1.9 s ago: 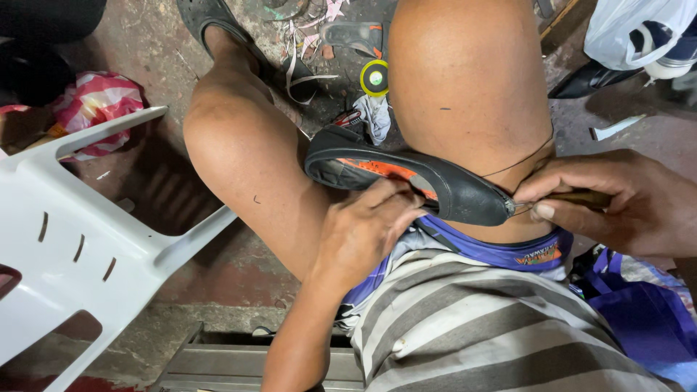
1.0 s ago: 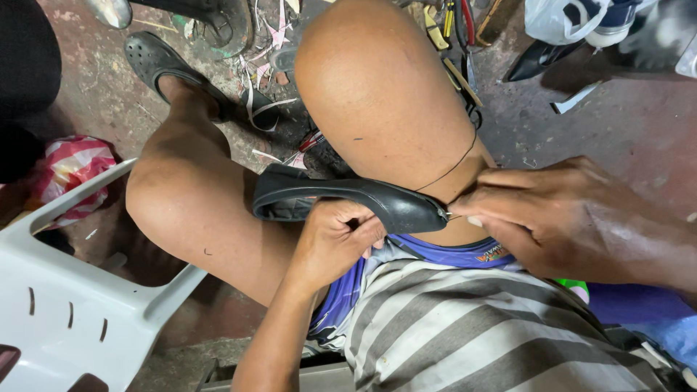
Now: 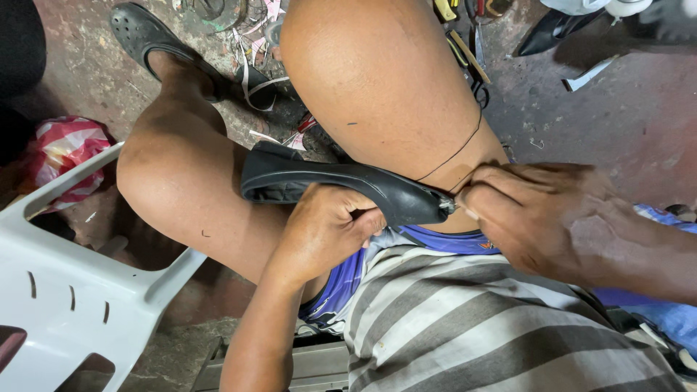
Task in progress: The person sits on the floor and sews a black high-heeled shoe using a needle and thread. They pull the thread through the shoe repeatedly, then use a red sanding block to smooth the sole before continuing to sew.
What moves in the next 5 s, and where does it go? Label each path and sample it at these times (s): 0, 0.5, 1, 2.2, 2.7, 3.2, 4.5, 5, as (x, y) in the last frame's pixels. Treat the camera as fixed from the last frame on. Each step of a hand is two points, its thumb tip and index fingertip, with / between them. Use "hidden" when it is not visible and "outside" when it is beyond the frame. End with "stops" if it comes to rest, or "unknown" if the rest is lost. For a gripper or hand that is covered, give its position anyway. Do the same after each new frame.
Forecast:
black low-heeled shoe with orange insole: (346, 181) (356, 181) (351, 183) (351, 189) (351, 189) (351, 189) (351, 189) (371, 189)
wooden-handled sewing awl: (457, 204) (474, 199) (544, 172) (491, 244) (511, 244) (557, 232) (504, 257) (486, 242)
black sewing thread: (455, 156) (454, 150) (467, 189) (451, 231) (462, 216) (504, 228) (490, 189) (497, 187)
left hand: (377, 213)/(379, 219) (389, 214)/(394, 218) (367, 212)/(363, 201) (424, 235)/(415, 217) (396, 225)/(413, 202) (424, 246)/(433, 211) (469, 275)/(466, 214) (407, 243)/(405, 224)
right hand: (495, 230)/(479, 203) (479, 218)/(514, 194) (507, 195)/(561, 175) (452, 271)/(445, 228) (467, 269)/(454, 204) (517, 251)/(502, 250) (498, 251)/(462, 224) (439, 261)/(436, 204)

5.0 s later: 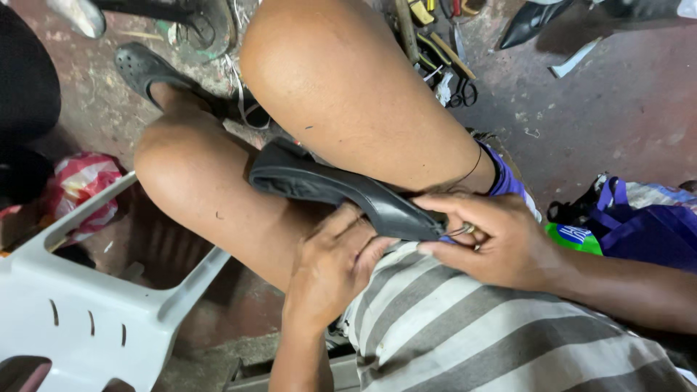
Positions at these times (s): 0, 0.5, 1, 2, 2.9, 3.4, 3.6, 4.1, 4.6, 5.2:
black low-heeled shoe with orange insole: (348, 191) (349, 187) (362, 200) (358, 204) (356, 211) (360, 211) (358, 210) (361, 207) (360, 212) (366, 202)
wooden-handled sewing awl: (468, 229) (489, 201) (502, 187) (483, 206) (499, 224) (472, 220) (469, 213) (500, 209) (486, 180) (477, 198)
black sewing thread: (470, 174) (473, 167) (248, 244) (251, 255) (250, 248) (255, 249) (252, 249) (264, 224) (265, 227) (454, 156)
left hand: (391, 238)/(387, 220) (334, 232)/(326, 226) (231, 254)/(228, 266) (376, 217)/(370, 215) (362, 231)/(341, 259) (340, 233)/(320, 260) (348, 249)/(342, 239) (387, 234)/(355, 247) (371, 239)/(334, 258) (447, 248)/(429, 228)
right hand: (427, 252)/(416, 198) (451, 223)/(436, 191) (465, 206)/(452, 180) (451, 228)/(435, 198) (472, 265)/(448, 175) (438, 250)/(425, 196) (440, 254)/(423, 196) (506, 189)/(501, 216) (470, 180)/(487, 206) (446, 203)/(464, 220)

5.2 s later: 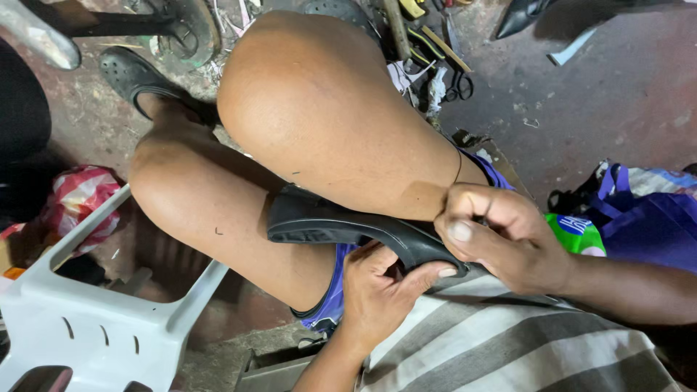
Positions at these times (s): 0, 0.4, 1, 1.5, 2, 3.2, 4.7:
black low-heeled shoe with orange insole: (365, 226) (370, 234) (364, 234) (364, 234) (332, 246) (313, 246) (319, 208)
wooden-handled sewing awl: (482, 220) (482, 201) (517, 228) (503, 265) (480, 191) (399, 280) hidden
black sewing thread: (457, 174) (470, 261) (467, 199) (449, 276) (439, 189) (442, 166) (442, 166)
left hand: (450, 270)/(431, 247) (432, 275)/(423, 256) (381, 262)/(347, 286) (439, 308)/(420, 276) (313, 339)/(327, 243) (359, 340)/(353, 295) (407, 243)/(395, 232)
right hand: (449, 225)/(468, 242) (462, 204)/(478, 223) (487, 231)/(504, 258) (508, 240)/(490, 264) (481, 193)/(458, 180) (440, 303)/(386, 304) (470, 237)/(430, 216)

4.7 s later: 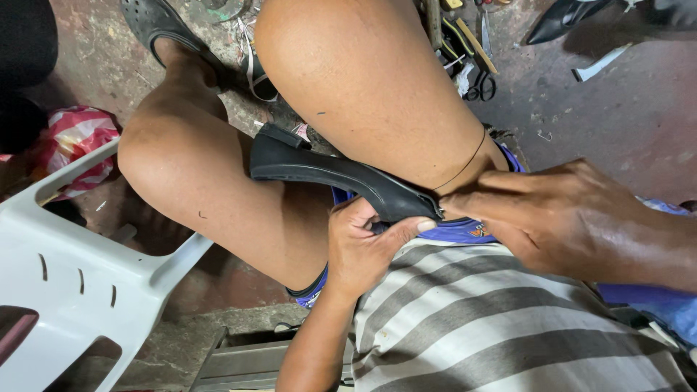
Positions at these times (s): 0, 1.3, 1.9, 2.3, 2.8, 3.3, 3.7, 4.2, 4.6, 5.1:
black low-heeled shoe with orange insole: (346, 177) (350, 187) (350, 187) (360, 185) (354, 193) (346, 196) (352, 191) stops
wooden-handled sewing awl: hidden hidden (508, 184) (517, 189) (515, 184) (512, 181) (511, 196) (488, 205) (470, 211) (450, 219)
left hand: (430, 224)/(420, 212) (355, 209)/(359, 203) (334, 228)/(327, 212) (370, 210)/(358, 207) (359, 223)/(353, 213) (363, 230)/(356, 214) (335, 227)/(347, 233) (383, 220)/(384, 226) (381, 220)/(388, 229) (381, 223)/(383, 231)
right hand: (491, 229)/(454, 203) (462, 214)/(452, 206) (466, 203)/(457, 193) (477, 206)/(463, 200) (478, 206)/(464, 194) (478, 205)/(464, 198) (474, 214)/(453, 207) (480, 236)/(460, 214) (494, 243)/(460, 209) (487, 241)/(472, 217)

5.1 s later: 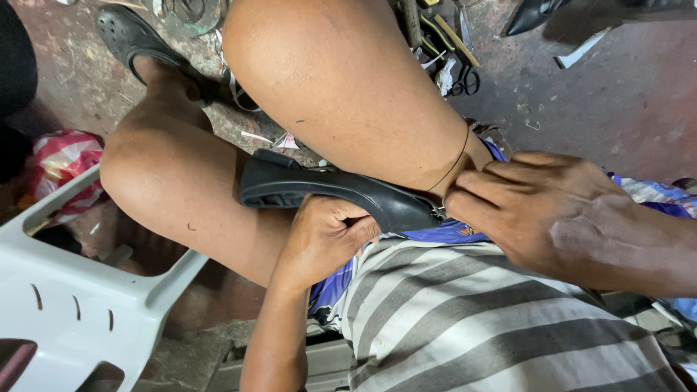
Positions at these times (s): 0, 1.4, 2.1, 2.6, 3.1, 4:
wooden-handled sewing awl: (441, 211) hidden hidden (459, 230) (467, 228) hidden
black sewing thread: (455, 163) (438, 192) (442, 169) (410, 219) (411, 228) (451, 261)
left hand: (374, 221)/(375, 228) (418, 249)/(396, 230) (443, 222)/(444, 210) (388, 216)/(382, 192) (363, 221)/(355, 191) (473, 280)/(456, 181)
right hand: (481, 230)/(463, 207) (479, 214)/(512, 184) (475, 208)/(502, 182) (430, 250)/(431, 232) (442, 248)/(428, 220) (459, 218)/(452, 211)

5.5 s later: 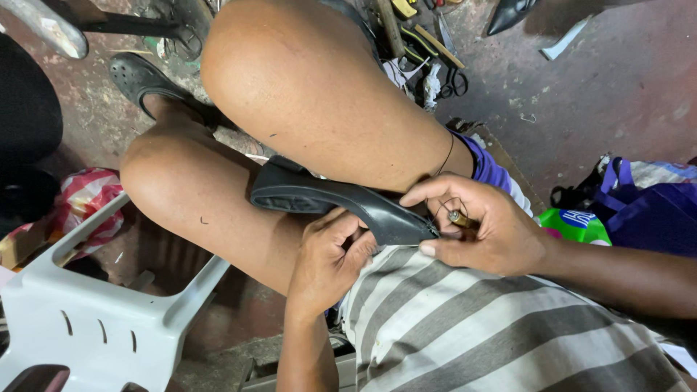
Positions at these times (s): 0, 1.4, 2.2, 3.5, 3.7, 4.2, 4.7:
wooden-handled sewing awl: (457, 218) (454, 223) (430, 221) (505, 234) (488, 230) (443, 222) (460, 223)
black sewing thread: (449, 196) (445, 194) (448, 168) (446, 196) (447, 167) (446, 169) (449, 161)
left hand: (381, 231)/(377, 218) (366, 224)/(363, 222) (374, 227)/(365, 231) (372, 227)/(358, 231) (374, 226)/(357, 233) (316, 246)/(324, 234) (374, 241)/(372, 225)
right hand: (430, 252)/(407, 204) (430, 253)/(403, 211) (431, 229)/(408, 217) (485, 265)/(451, 188) (442, 290)/(411, 196) (417, 267)/(409, 220) (450, 203)/(455, 223)

